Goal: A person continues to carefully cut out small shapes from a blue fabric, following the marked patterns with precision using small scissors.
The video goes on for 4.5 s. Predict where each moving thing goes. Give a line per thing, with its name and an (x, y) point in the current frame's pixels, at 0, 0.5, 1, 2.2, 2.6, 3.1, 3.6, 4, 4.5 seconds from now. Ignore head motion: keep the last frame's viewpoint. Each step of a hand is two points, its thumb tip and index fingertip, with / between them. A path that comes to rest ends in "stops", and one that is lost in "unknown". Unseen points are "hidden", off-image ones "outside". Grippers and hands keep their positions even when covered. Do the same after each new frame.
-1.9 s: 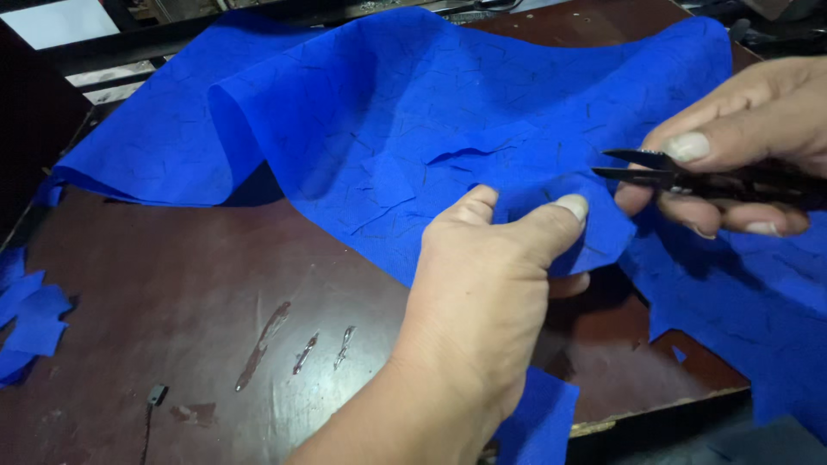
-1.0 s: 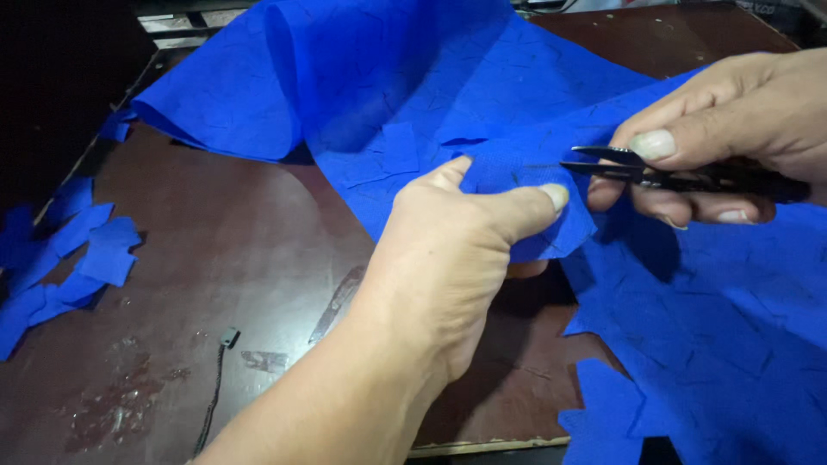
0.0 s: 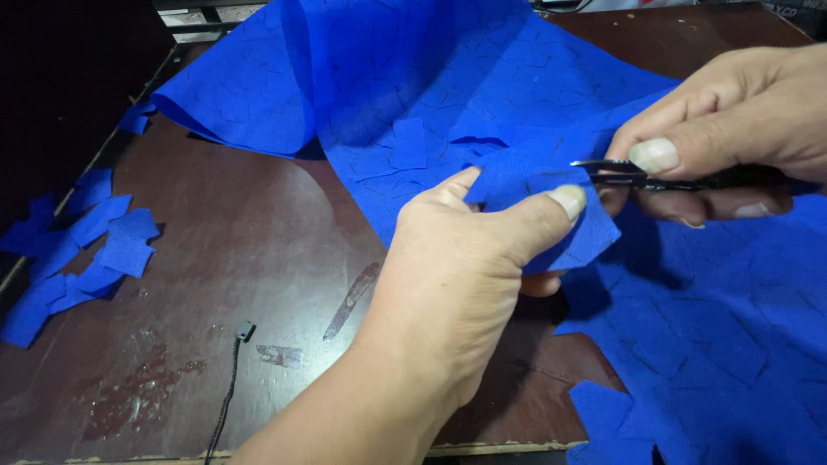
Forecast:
small black scissors: (685, 178) (678, 174) (625, 165) (606, 162) (665, 167) (600, 164) (580, 167) (584, 166) (621, 171)
left hand: (580, 191)/(557, 186) (585, 196)/(559, 206) (591, 189)/(570, 193) (565, 175)/(549, 182) (565, 183)/(545, 192) (566, 189)/(551, 196) (557, 196)/(528, 212) (558, 177)/(511, 205) (552, 180)/(533, 222)
right hand: (639, 159)/(609, 218) (633, 154)/(608, 222) (636, 158)/(613, 214) (618, 154)/(617, 210) (615, 144)/(630, 209) (607, 152)/(658, 211) (591, 164)/(626, 216) (591, 162)/(635, 208) (571, 154)/(641, 208)

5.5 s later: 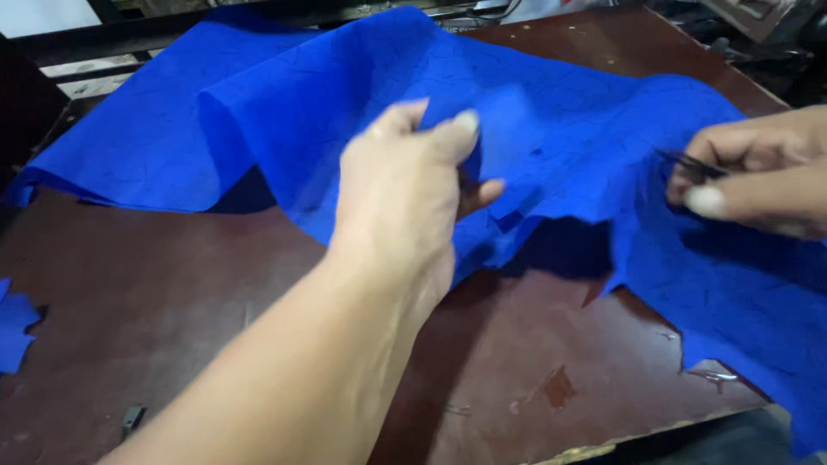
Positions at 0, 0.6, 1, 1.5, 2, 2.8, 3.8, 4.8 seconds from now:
small black scissors: (698, 167) (585, 137) (622, 122) (635, 127) (645, 175) (624, 227) (588, 212) (571, 217)
large marked blue fabric sheet: (452, 90) (449, 106) (419, 101) stops
small blue fabric piece: (507, 136) (513, 160) (535, 169) (525, 169) (530, 169) (501, 136) (493, 120) (498, 123)
left hand: (472, 115)/(428, 95) (491, 146)/(486, 141) (459, 87)/(488, 113) (501, 150)/(504, 142) (497, 147)/(487, 155) (491, 162)/(459, 143) (498, 136)/(452, 167) (506, 138)/(458, 176)
right hand: (691, 201)/(676, 209) (531, 169)/(541, 156) (574, 174)/(571, 145) (586, 151)/(581, 162) (586, 113)/(554, 147) (606, 129)/(554, 175) (571, 141)/(534, 164) (549, 146)/(537, 196)

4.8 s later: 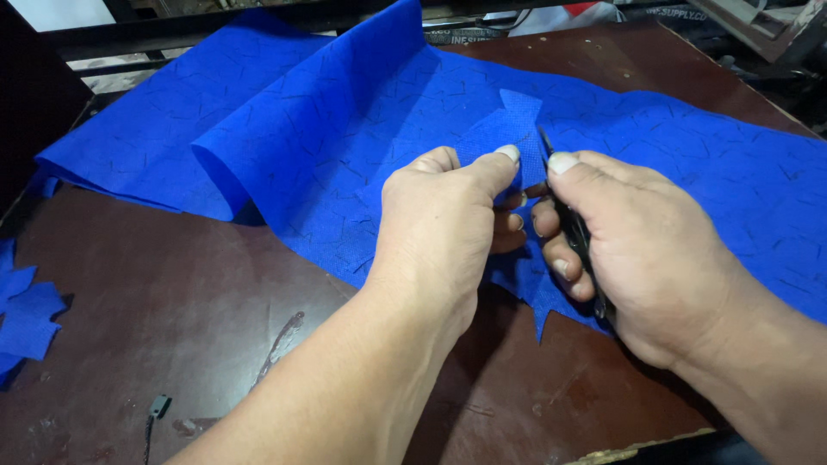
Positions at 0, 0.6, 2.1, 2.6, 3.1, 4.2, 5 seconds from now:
small black scissors: (575, 230) (579, 225) (600, 222) (603, 249) (595, 247) (583, 239) (558, 201)
small blue fabric piece: (507, 136) (509, 133) (498, 147) (510, 154) (524, 169) (527, 164) (536, 162)
left hand: (513, 151)/(466, 186) (516, 148)/(469, 188) (508, 167)/(464, 179) (505, 169)/(486, 148) (524, 187)/(504, 190) (531, 186)/(507, 179) (528, 184)/(501, 183)
right hand: (555, 159)/(542, 207) (564, 159)/(554, 203) (584, 149)/(546, 181) (576, 191)/(544, 244) (564, 201)/(543, 247) (555, 192)/(572, 267) (562, 197)/(580, 254)

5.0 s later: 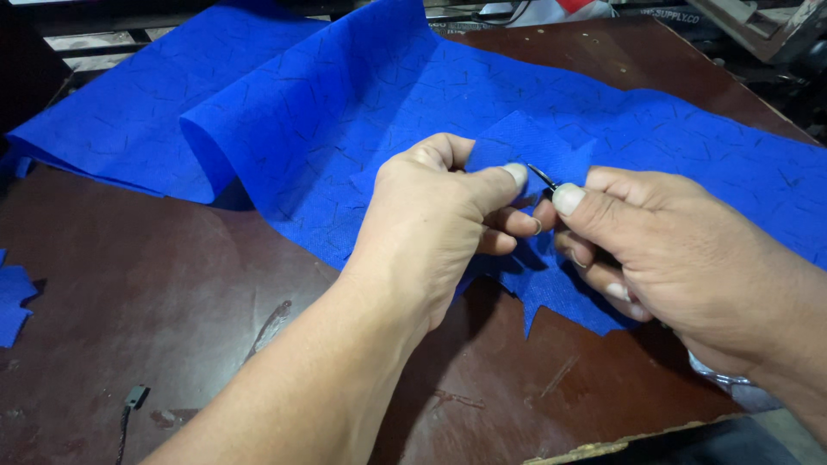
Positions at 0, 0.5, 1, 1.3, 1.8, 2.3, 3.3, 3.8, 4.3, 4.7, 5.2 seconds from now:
small black scissors: (553, 191) (553, 192) (551, 191) (631, 229) (628, 227) (593, 241) (589, 238) (585, 239) (578, 233) (550, 197) (590, 238)
small blue fabric piece: (532, 150) (532, 152) (531, 149) (537, 174) (531, 166) (529, 155) (529, 147) (532, 147) (530, 148) (529, 153) (527, 143)
left hand: (524, 172)/(497, 171) (525, 175)/(505, 171) (520, 168)/(493, 153) (508, 191)/(532, 163) (510, 166)/(498, 165) (502, 148)/(496, 160) (508, 149)/(502, 161) (513, 156)/(502, 162) (516, 161)/(505, 167) (513, 169)/(510, 165) (514, 163)/(487, 161)
right hand: (557, 188)/(574, 245) (557, 189)/(571, 248) (557, 189)/(563, 244) (590, 155)/(571, 188) (624, 138)/(565, 188) (566, 184)/(529, 238) (559, 180)/(534, 235) (556, 183)/(535, 233) (554, 186)/(536, 235) (548, 191)/(540, 241) (561, 181)/(531, 233)

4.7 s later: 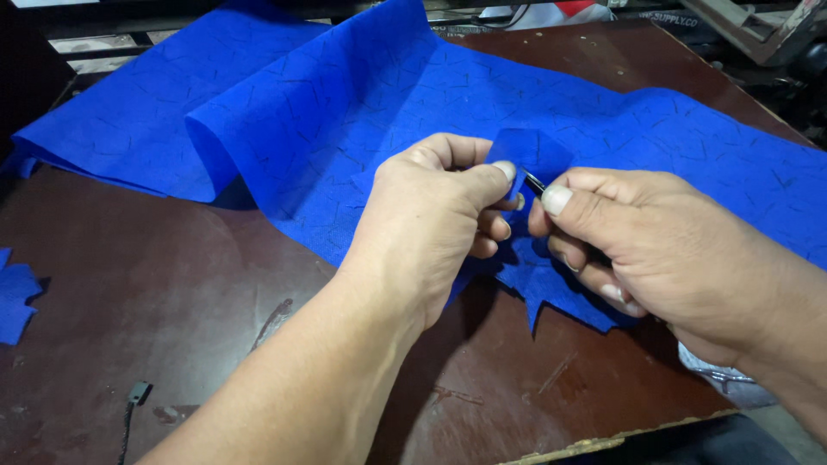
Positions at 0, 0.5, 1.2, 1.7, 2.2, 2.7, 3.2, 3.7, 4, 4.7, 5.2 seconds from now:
small black scissors: (548, 196) (587, 237) (585, 241) (583, 239) (585, 237) (590, 240) (590, 236) (589, 240) stops
small blue fabric piece: (527, 154) (524, 144) (528, 143) (538, 144) (540, 139) (526, 141) (539, 139) (534, 132) (536, 133) (542, 139) (548, 141)
left hand: (511, 169)/(508, 165) (512, 163)/(486, 162) (512, 153)/(490, 162) (522, 151)/(501, 167) (513, 147)/(502, 177) (510, 148)/(501, 173) (511, 152)/(501, 175) (508, 146)/(495, 169) (512, 148)/(500, 170) (519, 153)/(504, 177) (521, 153)/(507, 176)
right hand: (546, 191)/(538, 240) (558, 181)/(529, 232) (555, 179)/(528, 232) (554, 179)/(564, 257) (561, 178)/(556, 245) (564, 176)/(558, 251) (561, 174)/(555, 247) (557, 172)/(556, 254) (561, 175)/(556, 256) (552, 175)/(555, 256) (553, 177)/(566, 262)

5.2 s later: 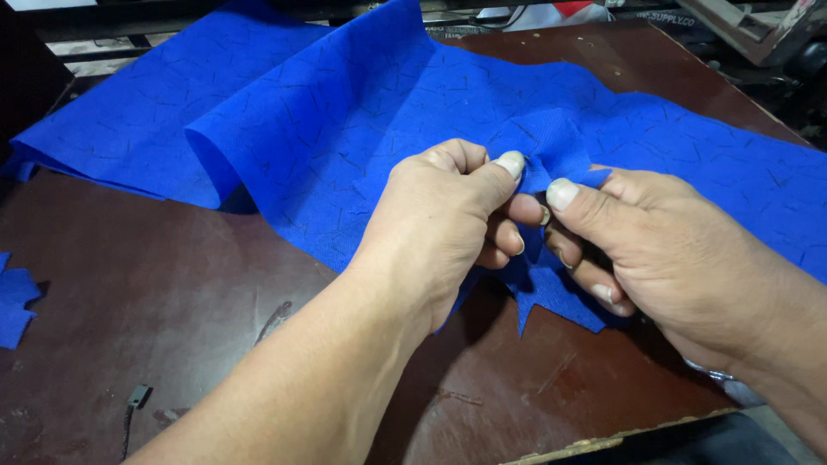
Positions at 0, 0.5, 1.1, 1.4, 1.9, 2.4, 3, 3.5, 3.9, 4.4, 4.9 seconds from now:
small black scissors: (584, 243) (603, 190) (603, 227) (591, 238) (585, 238) (583, 236) (578, 236) (562, 216) (555, 204) (565, 217) (579, 230)
small blue fabric piece: (545, 142) (556, 143) (513, 140) (516, 127) (524, 141) (522, 132) (536, 134) (540, 136) (540, 133) (540, 135) (549, 132)
left hand: (519, 154)/(505, 177) (530, 162)/(506, 188) (481, 156)/(459, 149) (508, 146)/(489, 146) (509, 158)/(506, 165) (500, 157)/(492, 161) (521, 163)/(502, 165) (522, 161)/(506, 168) (523, 162)/(513, 174) (527, 168)/(507, 165) (529, 171)/(518, 175)
right hand: (551, 178)/(564, 262) (553, 196)/(564, 204) (588, 177)/(534, 196) (575, 173)/(532, 206) (568, 181)/(536, 221) (568, 176)/(528, 208) (561, 182)/(549, 232) (554, 183)/(547, 234) (558, 185)/(550, 228) (562, 183)/(553, 227) (565, 179)/(560, 235)

